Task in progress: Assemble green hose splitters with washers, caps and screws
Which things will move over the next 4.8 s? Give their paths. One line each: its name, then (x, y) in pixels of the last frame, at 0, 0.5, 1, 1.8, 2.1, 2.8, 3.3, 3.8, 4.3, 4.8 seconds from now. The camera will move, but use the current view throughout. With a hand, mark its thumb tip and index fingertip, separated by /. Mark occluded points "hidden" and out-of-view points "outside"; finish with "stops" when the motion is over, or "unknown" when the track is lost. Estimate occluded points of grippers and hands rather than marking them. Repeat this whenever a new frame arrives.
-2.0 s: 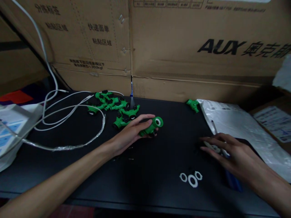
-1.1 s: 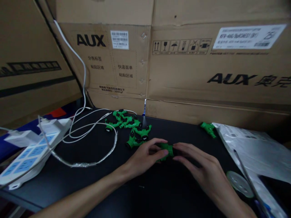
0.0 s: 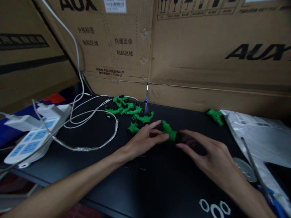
green hose splitter: (168, 131) (168, 134) (167, 133) (166, 138) (165, 138) (167, 139) (169, 139) (171, 139) (171, 137) (169, 135)
small white washer: (204, 205) (204, 205) (204, 205) (186, 133) (177, 136) (179, 139) (179, 141) (179, 143) (178, 139) (177, 135)
black threaded cap: (178, 137) (178, 139) (177, 137) (176, 136) (175, 135) (177, 140) (177, 142) (178, 143) (178, 144) (177, 134)
left hand: (170, 136)/(162, 121) (170, 137)/(162, 122) (169, 136)/(164, 122) (168, 134)/(169, 128) (168, 135)/(170, 129) (169, 138)/(172, 130) (169, 139)/(172, 129) (173, 142)/(173, 128) (171, 142)/(173, 128) (171, 136)/(171, 125)
right hand: (179, 144)/(178, 134) (179, 146)/(177, 136) (191, 160)/(188, 153) (191, 141)/(185, 137) (183, 144)/(177, 140) (182, 143)/(182, 138) (179, 142)/(177, 139) (180, 145)/(179, 142) (179, 146)/(179, 143) (181, 143)/(181, 132)

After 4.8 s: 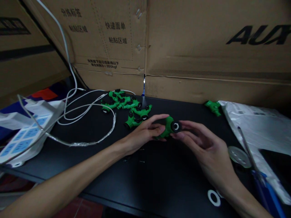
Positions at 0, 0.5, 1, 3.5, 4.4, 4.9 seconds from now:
green hose splitter: (167, 127) (167, 127) (166, 127) (150, 116) (147, 115) (145, 114)
black threaded cap: (176, 126) (176, 126) (174, 127) (156, 118) hidden hidden
left hand: (169, 128)/(170, 117) (169, 130)/(168, 117) (168, 131)/(167, 117) (148, 118)/(155, 113) (151, 120)/(163, 118) (155, 125)/(165, 125)
right hand: (179, 134)/(179, 124) (182, 137)/(176, 125) (178, 138)/(172, 129) unknown

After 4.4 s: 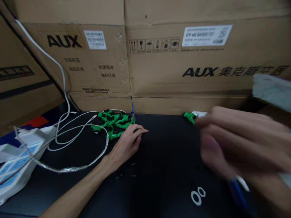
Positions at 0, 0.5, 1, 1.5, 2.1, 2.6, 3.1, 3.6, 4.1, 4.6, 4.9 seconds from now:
green hose splitter: (137, 130) (135, 130) (135, 130) (135, 130) (135, 130) (135, 130) (135, 130) (135, 130) (134, 130) (170, 107) (160, 115)
green hose splitter: (190, 117) (188, 116) (158, 157) (151, 163) (153, 162) (152, 159) (162, 144) (154, 161) stops
green hose splitter: (114, 134) (114, 134) (114, 134) (114, 134) (114, 134) (114, 134) (114, 134) (117, 134) (109, 148) (104, 149) (104, 149)
green hose splitter: (124, 125) (124, 125) (124, 125) (124, 125) (124, 125) (124, 125) (124, 125) (124, 125) (124, 125) (127, 123) (137, 130)
left hand: (140, 134)/(149, 132) (143, 139)/(151, 138) (144, 139)/(152, 138) (143, 140)/(148, 137) (124, 184)/(122, 165) (127, 185)/(131, 174) (127, 184)/(129, 173) (120, 143)/(123, 132) (113, 146)/(116, 135) (137, 133)/(134, 122) (139, 140)/(141, 135)

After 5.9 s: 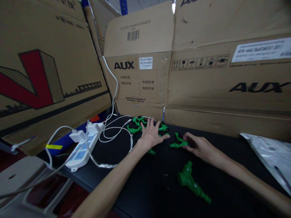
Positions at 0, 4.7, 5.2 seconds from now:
right hand: (184, 145)/(185, 142) (203, 198)/(196, 187) (203, 168)/(198, 165)

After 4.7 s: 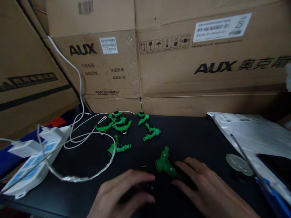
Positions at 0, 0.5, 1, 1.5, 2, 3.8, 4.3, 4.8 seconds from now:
blue-handled screwdriver: (268, 193) (268, 193) (268, 193) (268, 193) (268, 193) (268, 193) (282, 170) outside
small black valve lever: hidden (161, 142) (161, 144) (165, 149) (153, 143) (163, 155) (163, 156) hidden
small metal screw: (144, 166) (144, 166) (144, 166) (144, 166) (144, 166) (166, 153) (165, 155) hidden
right hand: (179, 181)/(173, 172) (178, 152)/(174, 150) (173, 154)/(164, 147) (167, 148)/(164, 151) (166, 155)/(159, 152) unknown

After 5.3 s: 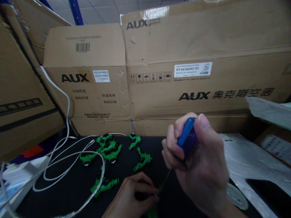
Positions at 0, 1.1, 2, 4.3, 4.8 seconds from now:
green hose splitter: (153, 210) (154, 214) (155, 216) (156, 212) (156, 212)
blue-handled screwdriver: (187, 138) (183, 151) (164, 142) (164, 140) hidden
left hand: (156, 200)/(161, 199) (156, 198)/(160, 194) (156, 198)/(160, 191) unknown
right hand: (197, 108)/(183, 140) (208, 113)/(178, 148) (174, 121)/(159, 122) (171, 110)/(158, 128) unknown

